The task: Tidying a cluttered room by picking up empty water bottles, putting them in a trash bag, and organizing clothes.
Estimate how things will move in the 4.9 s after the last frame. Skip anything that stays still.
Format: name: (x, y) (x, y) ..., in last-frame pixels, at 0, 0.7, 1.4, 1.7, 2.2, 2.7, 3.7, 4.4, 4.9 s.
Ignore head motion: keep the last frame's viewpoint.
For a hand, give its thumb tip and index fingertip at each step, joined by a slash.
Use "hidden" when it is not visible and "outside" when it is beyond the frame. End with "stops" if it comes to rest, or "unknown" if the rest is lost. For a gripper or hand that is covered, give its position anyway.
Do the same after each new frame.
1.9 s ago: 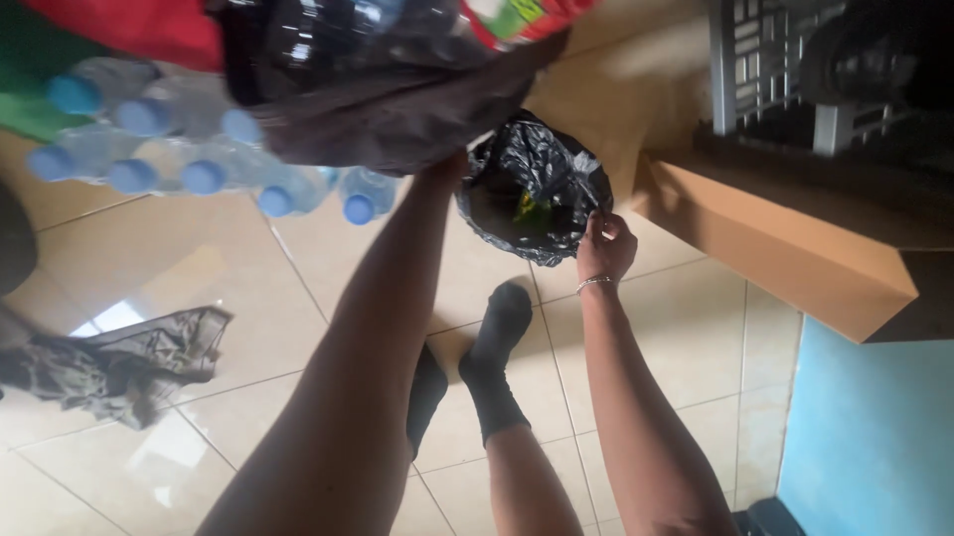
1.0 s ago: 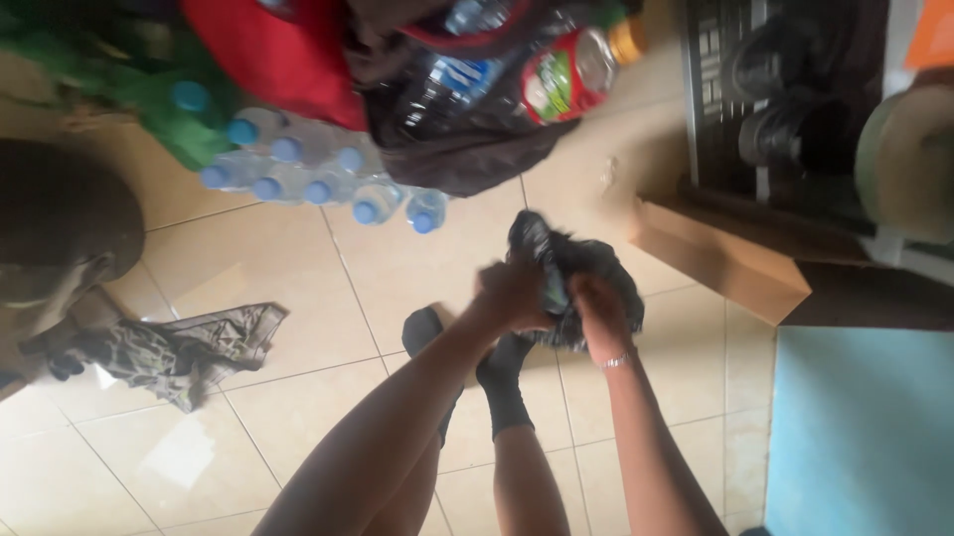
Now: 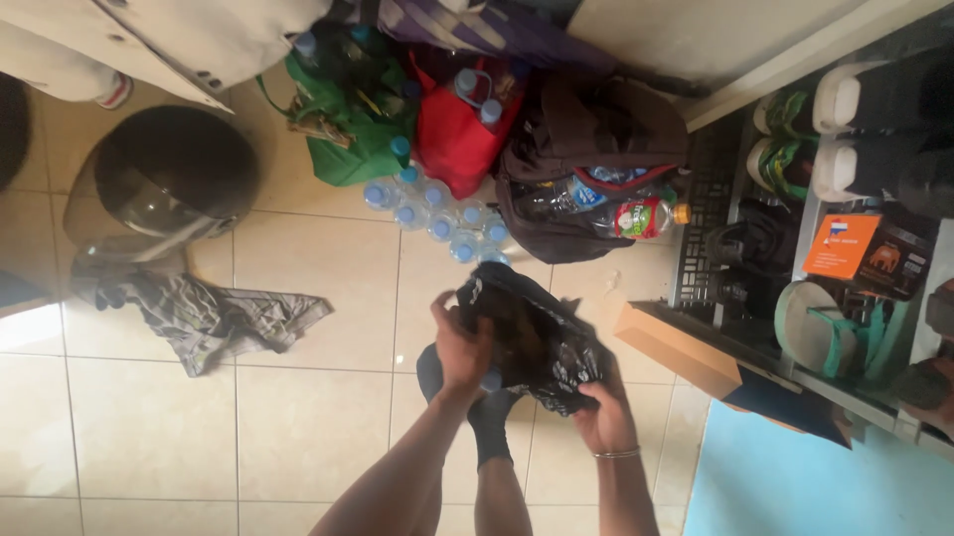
black plastic trash bag: (529, 337) (484, 339) (496, 381) (489, 378) (480, 394) (473, 432) (406, 488) outside outside
left hand: (482, 322)/(452, 292) (424, 365)/(431, 332) (429, 384)/(424, 347) (432, 394)/(417, 356) (444, 418)/(430, 390) (509, 513)/(491, 451) outside/(431, 505) outside outside
right hand: (579, 395)/(586, 337) (570, 400)/(596, 367) (579, 397)/(596, 367) (556, 401)/(594, 355) (528, 431)/(559, 367) (530, 497)/(527, 423) outside/(456, 480) outside outside

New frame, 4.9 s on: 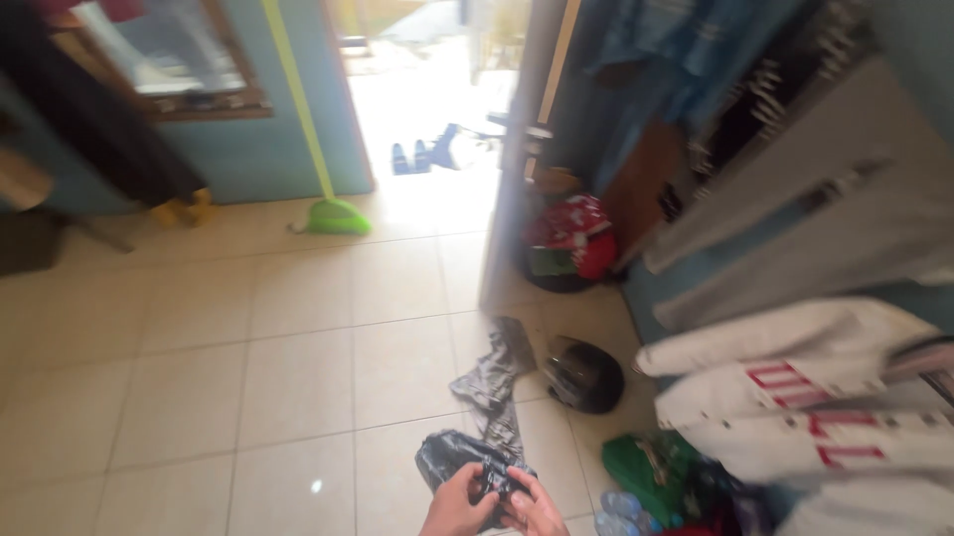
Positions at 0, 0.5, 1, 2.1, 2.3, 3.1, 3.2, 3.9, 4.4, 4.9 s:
black plastic trash bag: (462, 462) (383, 432) (359, 429) outside outside outside outside outside outside outside
left hand: (489, 499)/(486, 474) (415, 439)/(400, 424) (382, 431)/(361, 426) outside outside outside outside outside outside outside
right hand: (519, 499)/(510, 472) (461, 433)/(447, 417) (412, 401)/(392, 399) (138, 510)/(125, 518) outside outside outside outside outside outside

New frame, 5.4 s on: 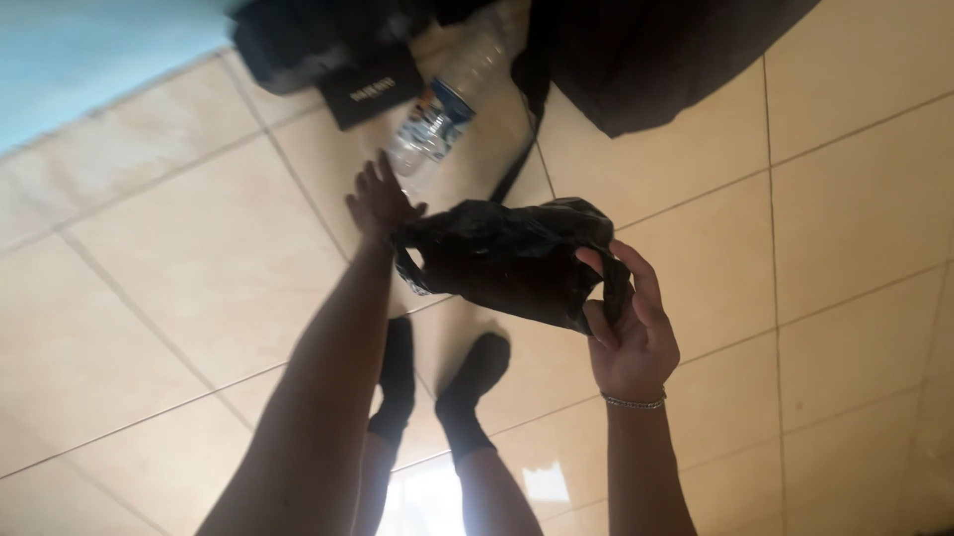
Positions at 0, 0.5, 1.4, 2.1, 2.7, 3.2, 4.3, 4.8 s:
black plastic trash bag: (507, 262) (557, 270) hidden hidden hidden hidden hidden hidden
empty water bottle with blue label: (441, 113) (411, 132) hidden hidden hidden hidden hidden hidden
left hand: (423, 207)/(377, 154) (378, 249)/(330, 185) unknown
right hand: (640, 298)/(619, 239) (723, 316)/(698, 249) unknown

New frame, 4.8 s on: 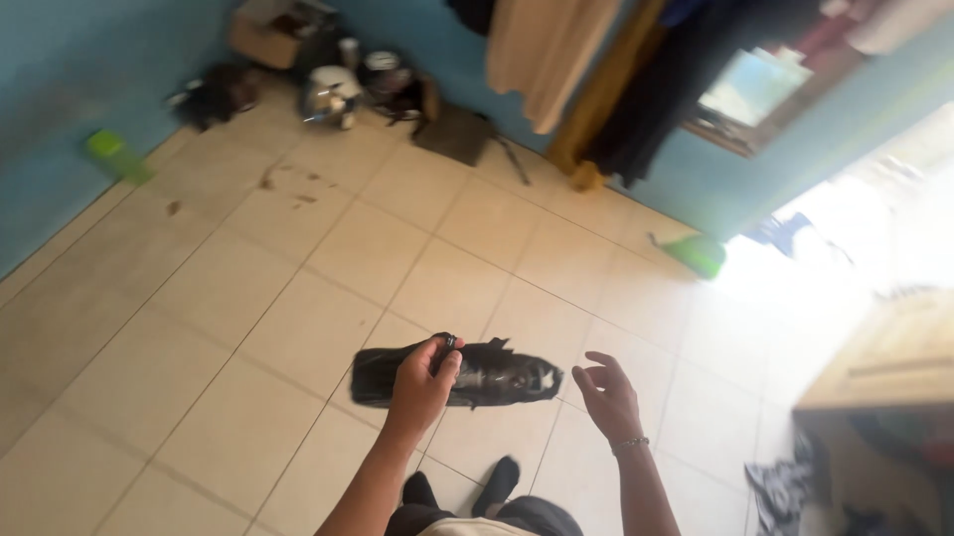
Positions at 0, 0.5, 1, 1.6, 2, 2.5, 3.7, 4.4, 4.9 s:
black plastic trash bag: (459, 375) (604, 340) (809, 310) (898, 248) outside outside outside outside (928, 37)
empty water bottle with blue label: (492, 377) (643, 355) hidden hidden hidden hidden outside outside (925, 30)
left hand: (456, 359)/(464, 346) (622, 328)/(621, 323) (807, 305)/(804, 287) (916, 251)/(907, 245) outside outside outside outside (937, 36)/(913, 34)
right hand: (578, 373)/(588, 359) (710, 359)/(711, 342) (899, 362)/(896, 349) outside outside outside outside outside (953, 18)/(934, 15)

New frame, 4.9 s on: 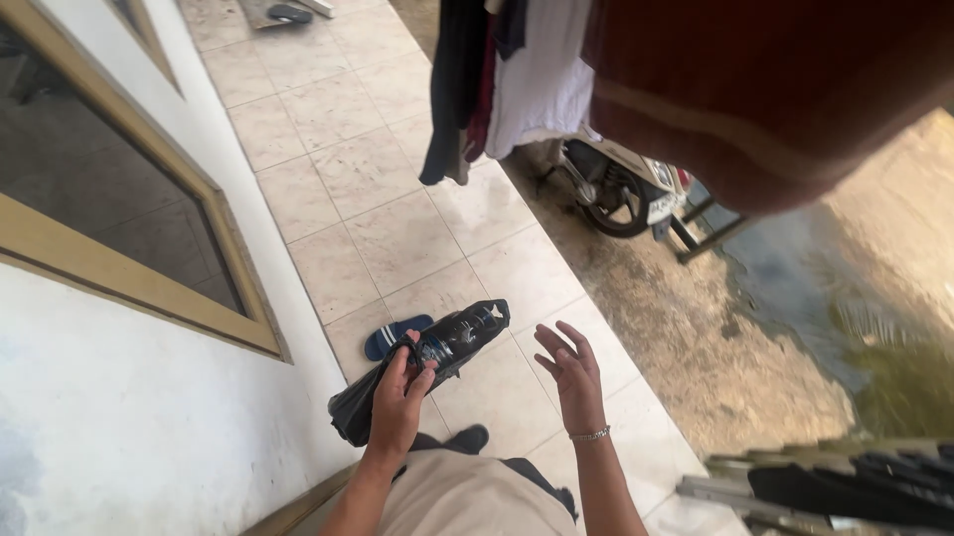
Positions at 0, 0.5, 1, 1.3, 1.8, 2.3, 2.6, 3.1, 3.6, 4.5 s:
black plastic trash bag: (428, 362) (400, 274) (369, 156) (351, 85) outside outside outside outside outside outside
empty water bottle with blue label: (444, 342) (406, 240) (371, 112) (350, 35) outside outside outside outside outside hidden
left hand: (428, 373)/(419, 335) (396, 264)/(388, 246) (362, 121)/(345, 121) (330, 47)/(321, 54) outside outside outside outside outside outside
right hand: (560, 356)/(557, 322) (497, 215)/(485, 196) (461, 75)/(451, 71) (412, 23)/(405, 20) outside outside outside outside outside outside

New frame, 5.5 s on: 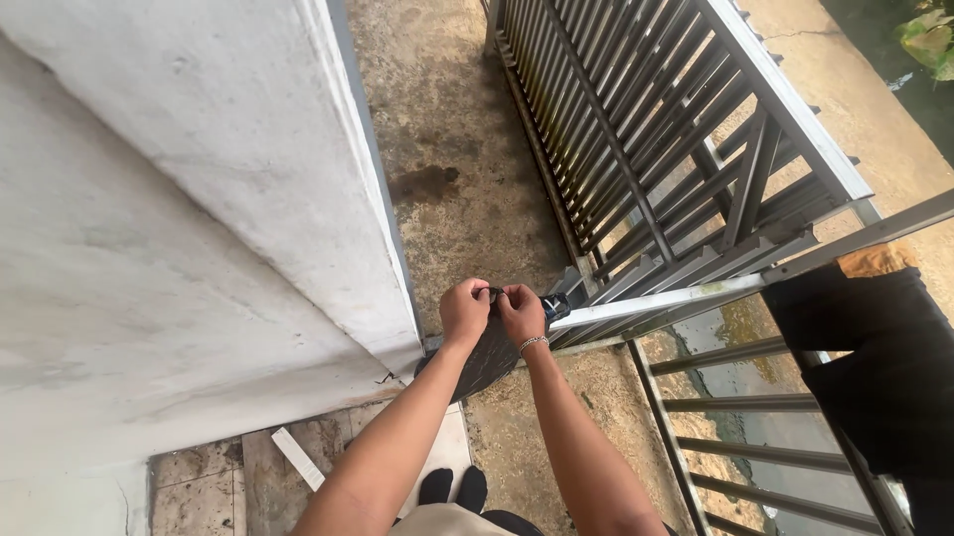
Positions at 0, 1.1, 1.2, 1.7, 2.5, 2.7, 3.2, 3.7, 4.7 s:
left hand: (484, 293)/(486, 288) (471, 286)/(459, 271) (485, 292)/(467, 275) (475, 390)/(467, 346) outside/(382, 507) outside outside outside unknown
right hand: (499, 299)/(500, 295) (503, 303)/(507, 289) (507, 303)/(510, 290) (521, 379)/(523, 354) outside/(530, 487) outside/(501, 533) outside outside unknown

